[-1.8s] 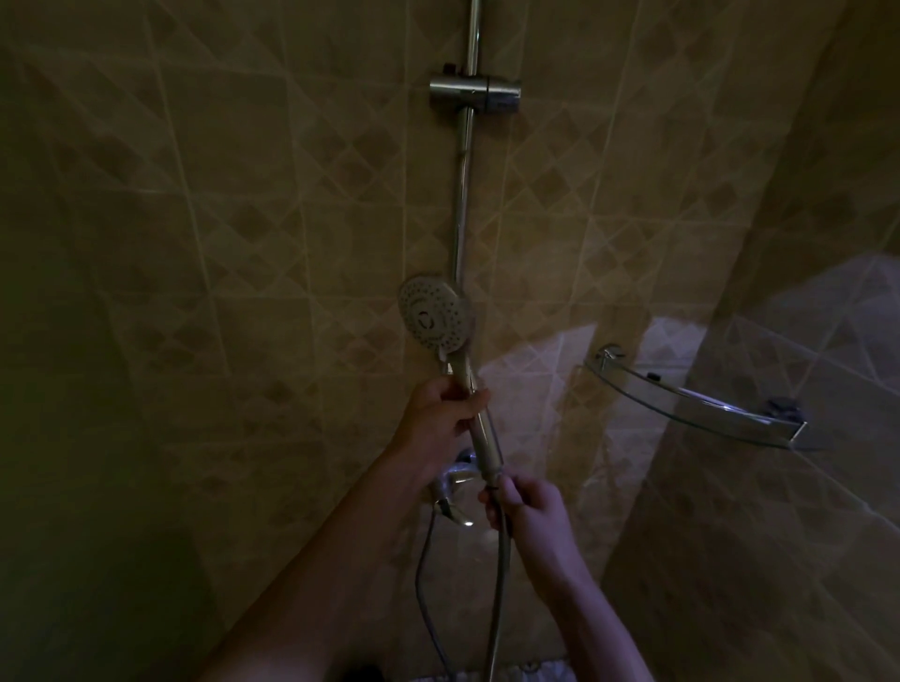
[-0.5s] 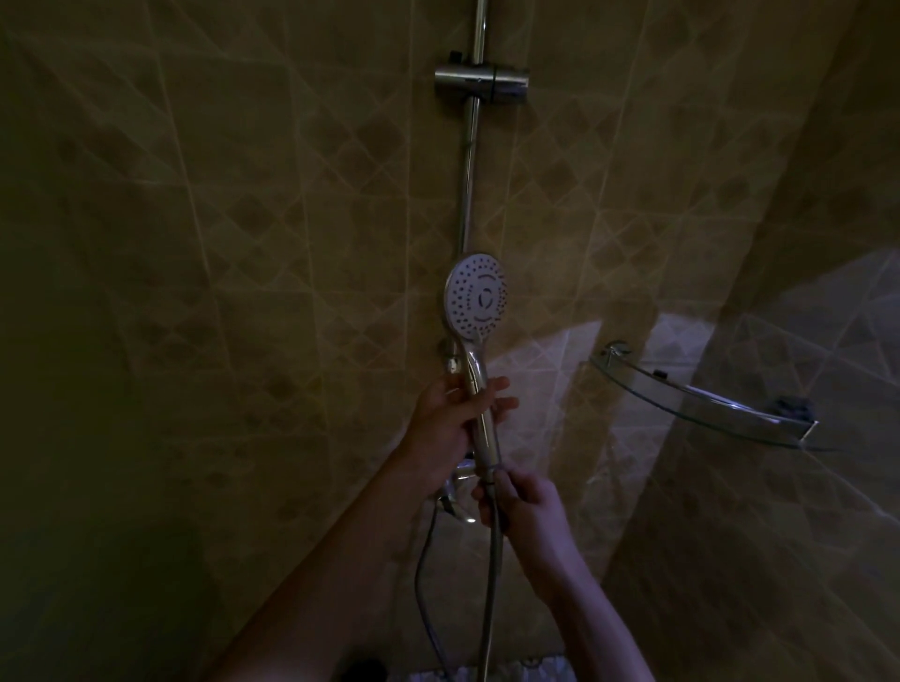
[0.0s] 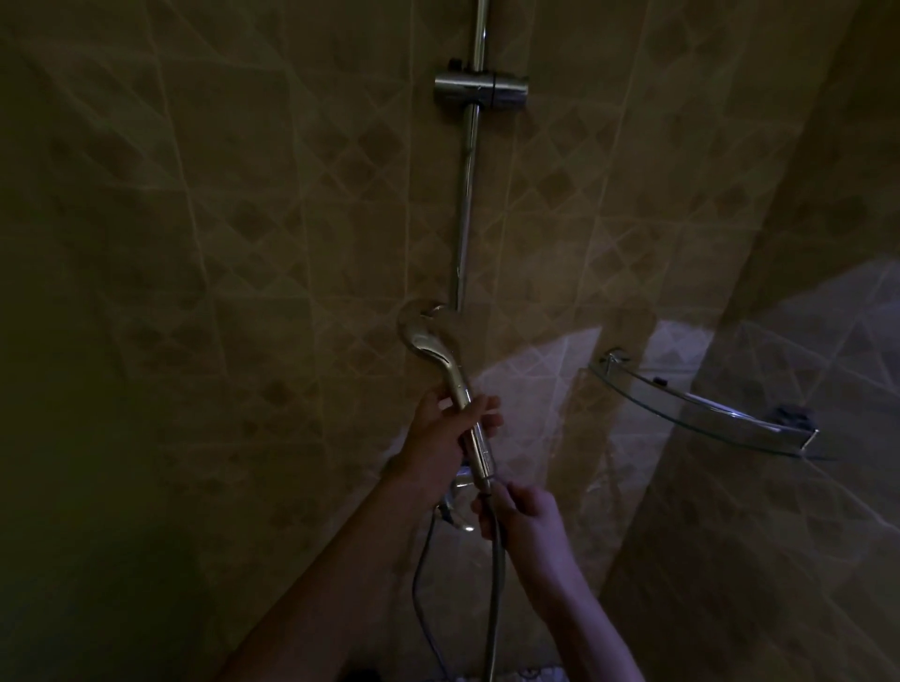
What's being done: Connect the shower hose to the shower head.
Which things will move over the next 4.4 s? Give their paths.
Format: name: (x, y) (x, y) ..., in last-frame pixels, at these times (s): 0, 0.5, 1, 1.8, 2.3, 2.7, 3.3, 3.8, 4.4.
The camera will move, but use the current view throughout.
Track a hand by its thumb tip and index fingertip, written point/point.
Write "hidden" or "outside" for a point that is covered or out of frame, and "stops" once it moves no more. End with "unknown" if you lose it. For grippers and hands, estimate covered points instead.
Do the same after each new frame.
chrome handheld shower head: (453, 374) (464, 367) (474, 369) (459, 379) (468, 380) (474, 384) (465, 397) (487, 435) (563, 500)
flexible metal shower hose: (494, 616) (487, 602) (488, 583) (492, 571) (489, 558) (507, 562) (490, 635) outside outside
left hand: (486, 397)/(478, 391) (463, 397)/(482, 395) (482, 410)/(493, 407) (469, 420)/(481, 407) (503, 437)/(491, 417) (485, 436)/(496, 428) (483, 431)/(490, 433) (495, 455)/(510, 460) (540, 487)/(545, 495)
right hand: (494, 484)/(471, 501) (490, 482)/(470, 507) (490, 484)/(472, 511) (485, 490)/(462, 503) (483, 495)/(467, 505) (493, 491)/(484, 514) (489, 525)/(494, 539) (500, 520)/(486, 535) (572, 540)/(537, 547)

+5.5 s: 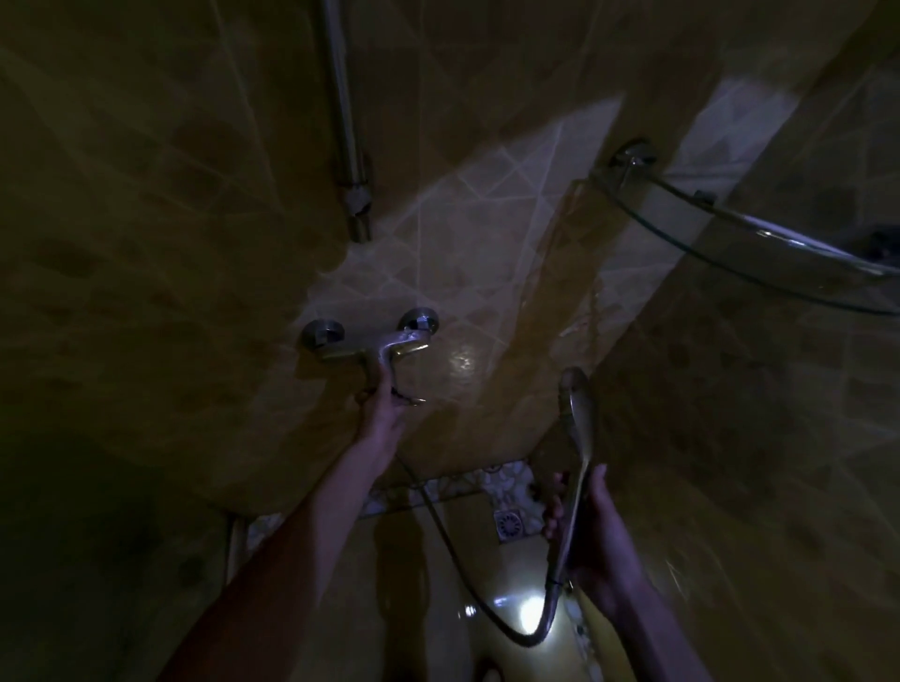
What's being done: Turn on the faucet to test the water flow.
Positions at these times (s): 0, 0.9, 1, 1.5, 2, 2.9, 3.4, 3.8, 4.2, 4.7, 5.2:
chrome handheld shower head: (584, 453) (578, 478) (579, 480) (577, 482) (592, 473) (585, 475) (589, 474) (591, 475) (582, 465) (577, 457) (574, 455)
flexible metal shower hose: (481, 602) (451, 629) (449, 626) (441, 625) (439, 617) (432, 620) (433, 617) (432, 626) (429, 626) (438, 610) (430, 612)
left hand: (394, 367)/(417, 388) (388, 358)/(398, 382) (388, 357)/(397, 383) (387, 354)/(395, 381) (388, 360)/(397, 383) (388, 358)/(397, 381) (381, 349)/(393, 385) stops
right hand: (599, 461)/(552, 479) (578, 493)/(551, 506) (579, 494)/(552, 507) (574, 497)/(552, 503) (588, 492)/(567, 491) (581, 496)/(561, 502) (584, 498)/(564, 508) (585, 499)/(569, 512) (581, 490)/(564, 505) (577, 483)/(562, 497) (572, 481)/(558, 491)

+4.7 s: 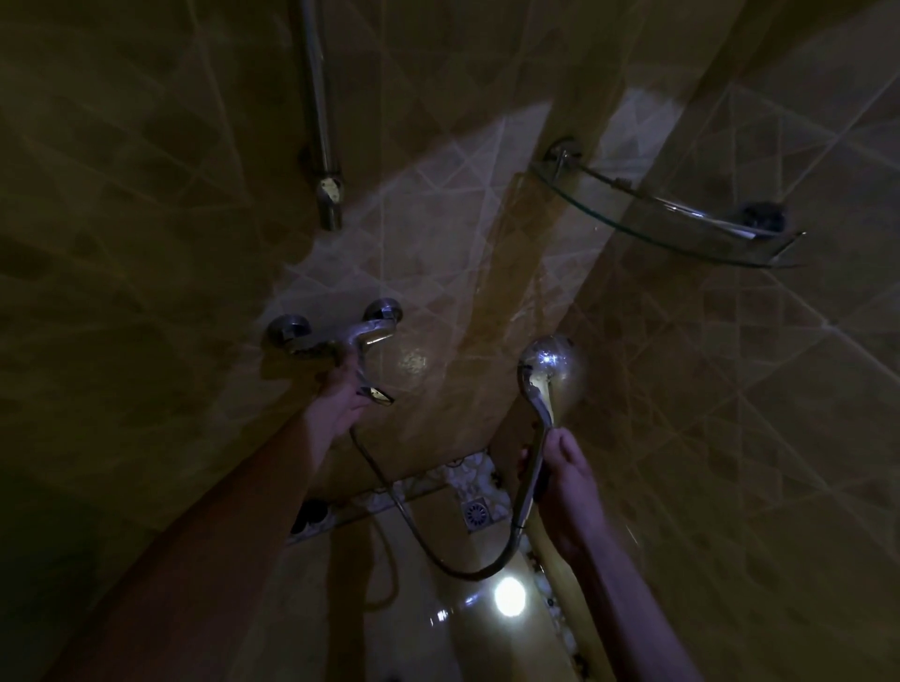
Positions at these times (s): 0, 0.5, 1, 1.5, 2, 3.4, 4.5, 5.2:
flexible metal shower hose: (435, 561) (427, 565) (429, 560) (429, 560) (423, 571) (424, 574) (433, 582) (441, 574)
left hand: (354, 337)/(357, 367) (354, 340)/(362, 372) (356, 338)/(361, 370) (352, 336)/(354, 365) (354, 339)/(356, 366) (359, 345)/(374, 376) (368, 358)/(372, 385) (369, 364)/(361, 368)
right hand: (545, 432)/(534, 444) (541, 431)/(530, 441) (542, 430)/(528, 437) (547, 429)/(535, 438) (543, 427)/(526, 431) (540, 428)/(518, 434) (555, 440)/(534, 449) (545, 432)/(530, 443)

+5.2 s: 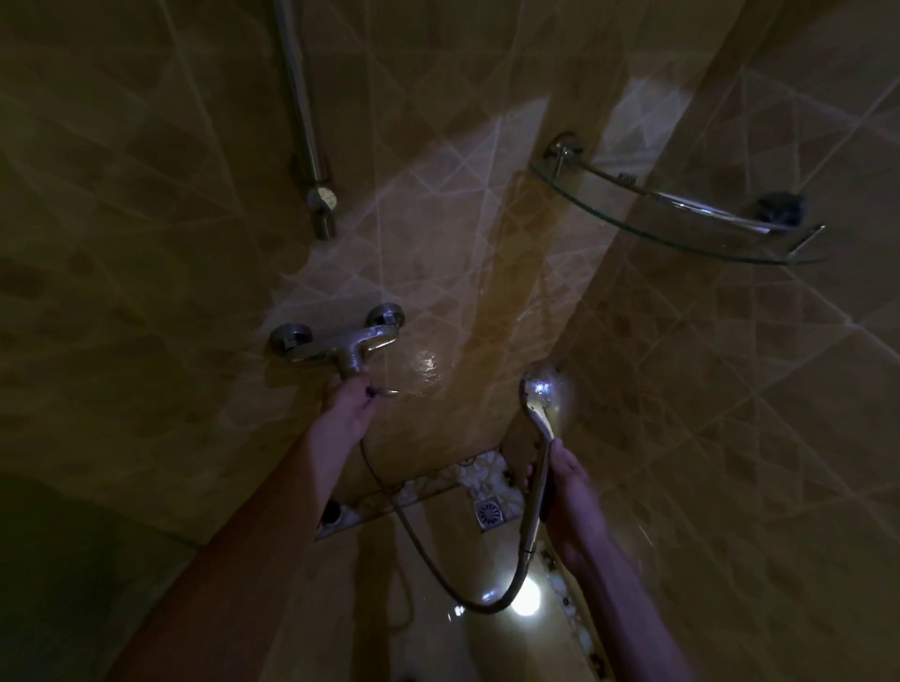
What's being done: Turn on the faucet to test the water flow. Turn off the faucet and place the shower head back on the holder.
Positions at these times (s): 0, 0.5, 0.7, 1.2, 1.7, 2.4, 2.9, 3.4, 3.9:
chrome handheld shower head: (546, 427) (541, 412) (544, 390) (507, 185) outside hidden hidden hidden hidden
flexible metal shower hose: (446, 586) (432, 607) (428, 645) (470, 452) (470, 205) outside outside outside outside
chrome faucet lever: (378, 392) (373, 398) (361, 406) (361, 406) hidden hidden hidden hidden hidden
left hand: (371, 372)/(364, 374) (361, 375)/(369, 396) (342, 379)/(347, 399) outside unknown
right hand: (550, 439)/(535, 450) (544, 431)/(523, 439) (523, 424)/(516, 419) (495, 230)/(477, 234) outside unknown

